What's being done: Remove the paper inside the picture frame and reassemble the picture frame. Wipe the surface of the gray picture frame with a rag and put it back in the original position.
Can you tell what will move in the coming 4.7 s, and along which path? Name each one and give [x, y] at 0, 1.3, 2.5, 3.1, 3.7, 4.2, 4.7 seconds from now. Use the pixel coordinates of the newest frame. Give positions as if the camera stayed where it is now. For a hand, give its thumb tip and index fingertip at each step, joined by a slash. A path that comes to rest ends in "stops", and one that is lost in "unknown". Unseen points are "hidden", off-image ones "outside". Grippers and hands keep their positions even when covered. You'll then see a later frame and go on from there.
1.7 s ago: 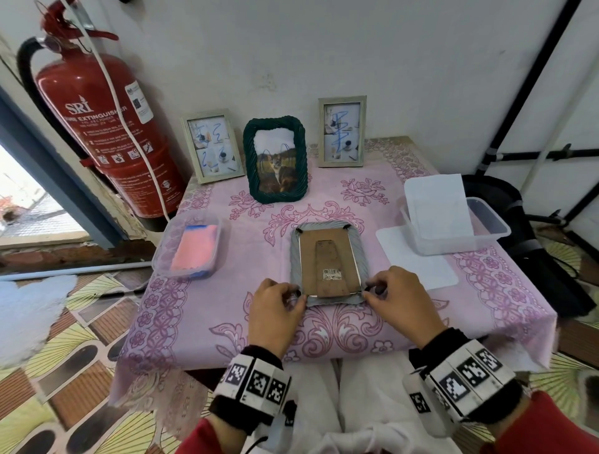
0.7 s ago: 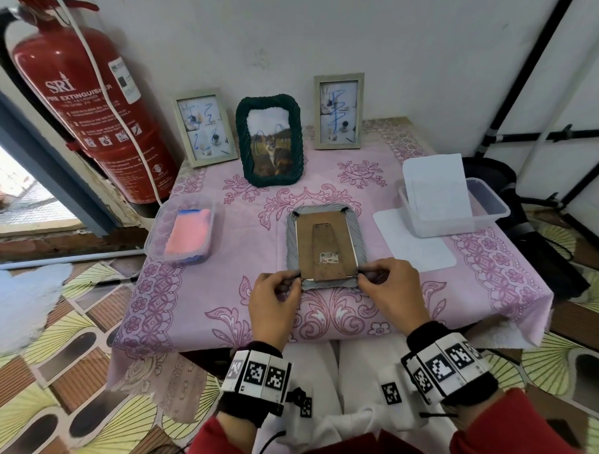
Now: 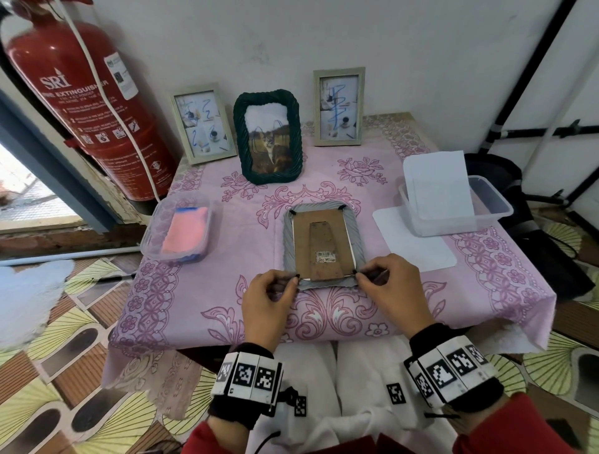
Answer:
gray rope-textured picture frame: [323, 245] [322, 245] [339, 155] [324, 202] [312, 237] [315, 246] [315, 249]
left hand: [295, 278]/[295, 275] [285, 271]/[282, 264] [341, 227]/[335, 213] [287, 213]/[274, 187] [283, 245]/[271, 222] [296, 254]/[276, 231] [296, 259]/[277, 236]
right hand: [358, 275]/[359, 272] [360, 256]/[352, 250] [339, 175]/[349, 169] [367, 194]/[361, 185] [338, 244]/[347, 211] [339, 249]/[346, 221] [338, 255]/[342, 229]

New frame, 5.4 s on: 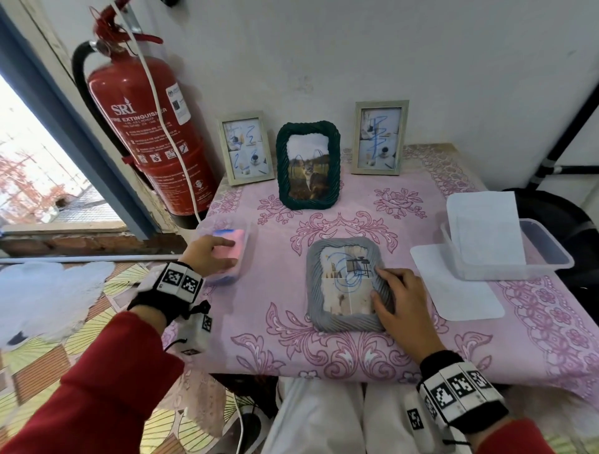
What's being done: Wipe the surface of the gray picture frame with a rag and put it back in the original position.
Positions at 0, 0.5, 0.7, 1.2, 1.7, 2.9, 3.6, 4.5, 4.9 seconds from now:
pink and blue rag: [229, 246] [229, 245] [225, 233] [312, 224] [353, 277] [340, 279] [361, 280] [361, 291] [330, 268]
left hand: [232, 260]/[231, 244] [230, 257]/[229, 244] [219, 245]/[219, 232] [313, 232]/[309, 213] [351, 278]/[351, 256] [341, 319]/[311, 257] stops
right hand: [372, 294]/[377, 269] [373, 293]/[377, 269] [372, 294]/[377, 268] [374, 295]/[376, 270] [373, 294]/[376, 271] [338, 288]/[341, 257] [370, 282]/[369, 290] [362, 294]/[358, 301] [336, 264]/[331, 268]

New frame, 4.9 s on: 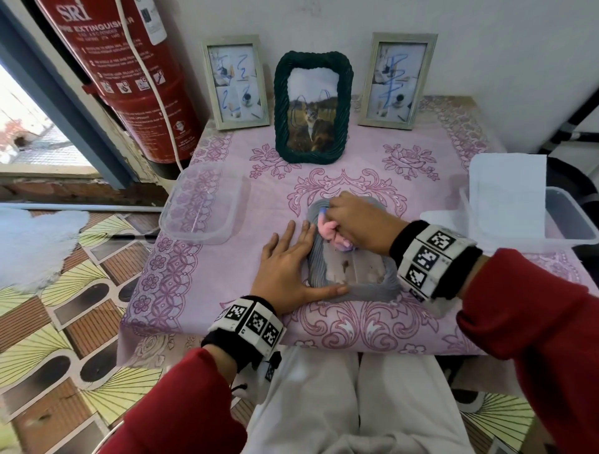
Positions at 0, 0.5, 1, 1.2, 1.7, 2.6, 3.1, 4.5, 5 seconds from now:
pink and blue rag: [332, 232] [370, 245] [352, 271] [367, 244] [352, 269] [353, 281] [357, 222] [362, 236] [369, 233]
right hand: [340, 228]/[333, 231] [378, 247]/[377, 255] [354, 272]/[351, 271] [373, 250]/[374, 258] [360, 273]/[356, 275] [357, 288]/[348, 285] [360, 215]/[365, 224] [370, 225]/[360, 213] [403, 226]/[397, 212]

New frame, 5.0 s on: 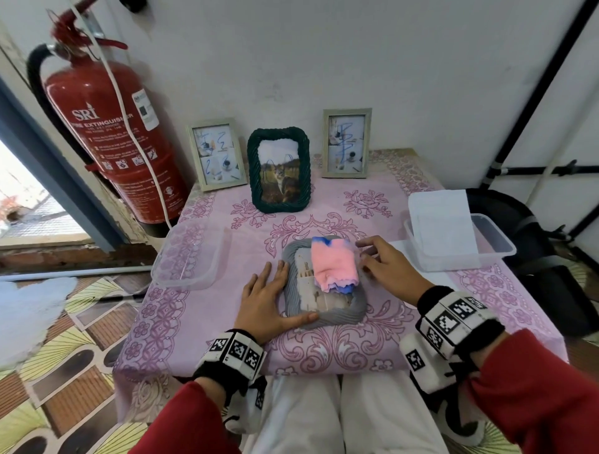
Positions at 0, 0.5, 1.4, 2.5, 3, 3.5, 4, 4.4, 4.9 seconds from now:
pink and blue rag: [334, 265] [334, 265] [339, 264] [202, 226] [197, 249] [204, 256] [205, 258] [197, 261] [197, 261]
left hand: [315, 317]/[288, 259] [313, 304]/[288, 260] [327, 260]/[312, 234] [204, 228]/[201, 207] [187, 249]/[195, 227] [207, 256]/[205, 237] [209, 265]/[207, 243] [214, 223]/[216, 205] [287, 270]/[280, 258]
right hand: [360, 256]/[355, 245] [350, 302]/[354, 266] [353, 301]/[356, 267] [341, 278]/[341, 245] [338, 279]/[340, 245] [339, 277]/[339, 244] [341, 275]/[339, 244] [341, 275]/[339, 245] [349, 271]/[357, 250]

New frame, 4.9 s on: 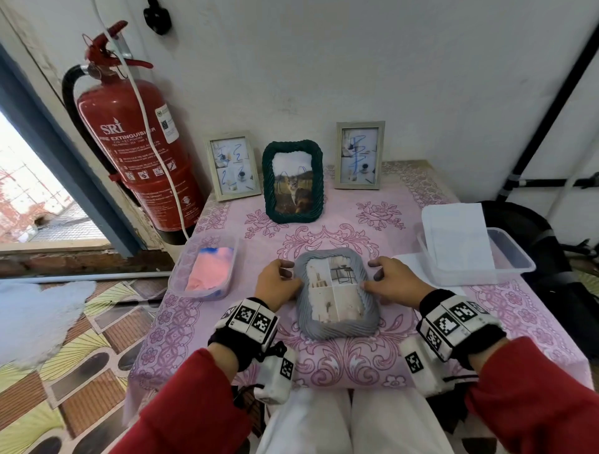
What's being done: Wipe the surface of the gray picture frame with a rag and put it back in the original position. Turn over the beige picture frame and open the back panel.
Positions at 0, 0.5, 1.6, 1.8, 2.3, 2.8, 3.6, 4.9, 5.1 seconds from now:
gray rope-textured picture frame: [335, 292] [335, 291] [357, 253] [368, 237] [379, 190] [419, 141] [430, 166] [424, 175] [424, 175]
left hand: [299, 281]/[292, 268] [310, 286]/[293, 270] [332, 250]/[322, 217] [340, 235]/[333, 202] [349, 185]/[342, 156] [389, 143]/[384, 120] [404, 166]/[404, 145] [368, 132]/[371, 130] [349, 114]/[355, 110]
right hand: [360, 283]/[369, 262] [356, 293]/[364, 265] [382, 265]/[396, 233] [392, 251]/[410, 219] [407, 196]/[421, 174] [445, 128]/[448, 95] [456, 157]/[457, 133] [436, 121]/[431, 111] [402, 108]/[398, 103]

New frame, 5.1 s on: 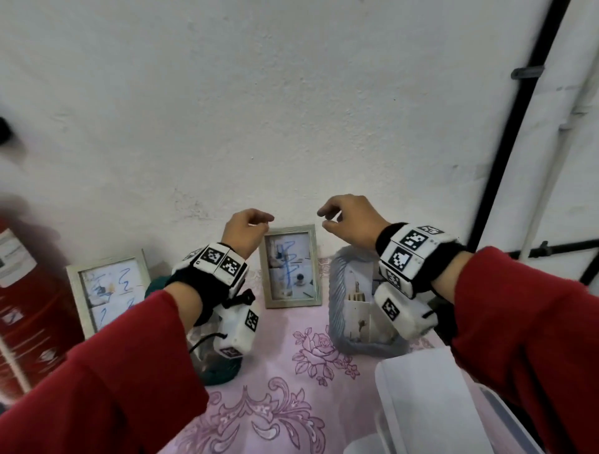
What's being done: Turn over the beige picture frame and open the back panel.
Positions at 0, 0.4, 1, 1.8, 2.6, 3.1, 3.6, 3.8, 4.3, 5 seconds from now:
beige picture frame: [290, 267] [291, 266] [289, 269] [260, 221] outside outside outside outside outside outside
left hand: [265, 225]/[272, 218] [264, 240]/[268, 222] [263, 244]/[264, 233] [214, 155]/[221, 143] [126, 381]/[158, 352] outside/[181, 438] outside outside outside outside
right hand: [326, 220]/[322, 212] [315, 226]/[309, 212] [313, 237]/[313, 229] [319, 141]/[308, 134] [299, 440]/[288, 425] outside outside outside outside outside/[290, 445]

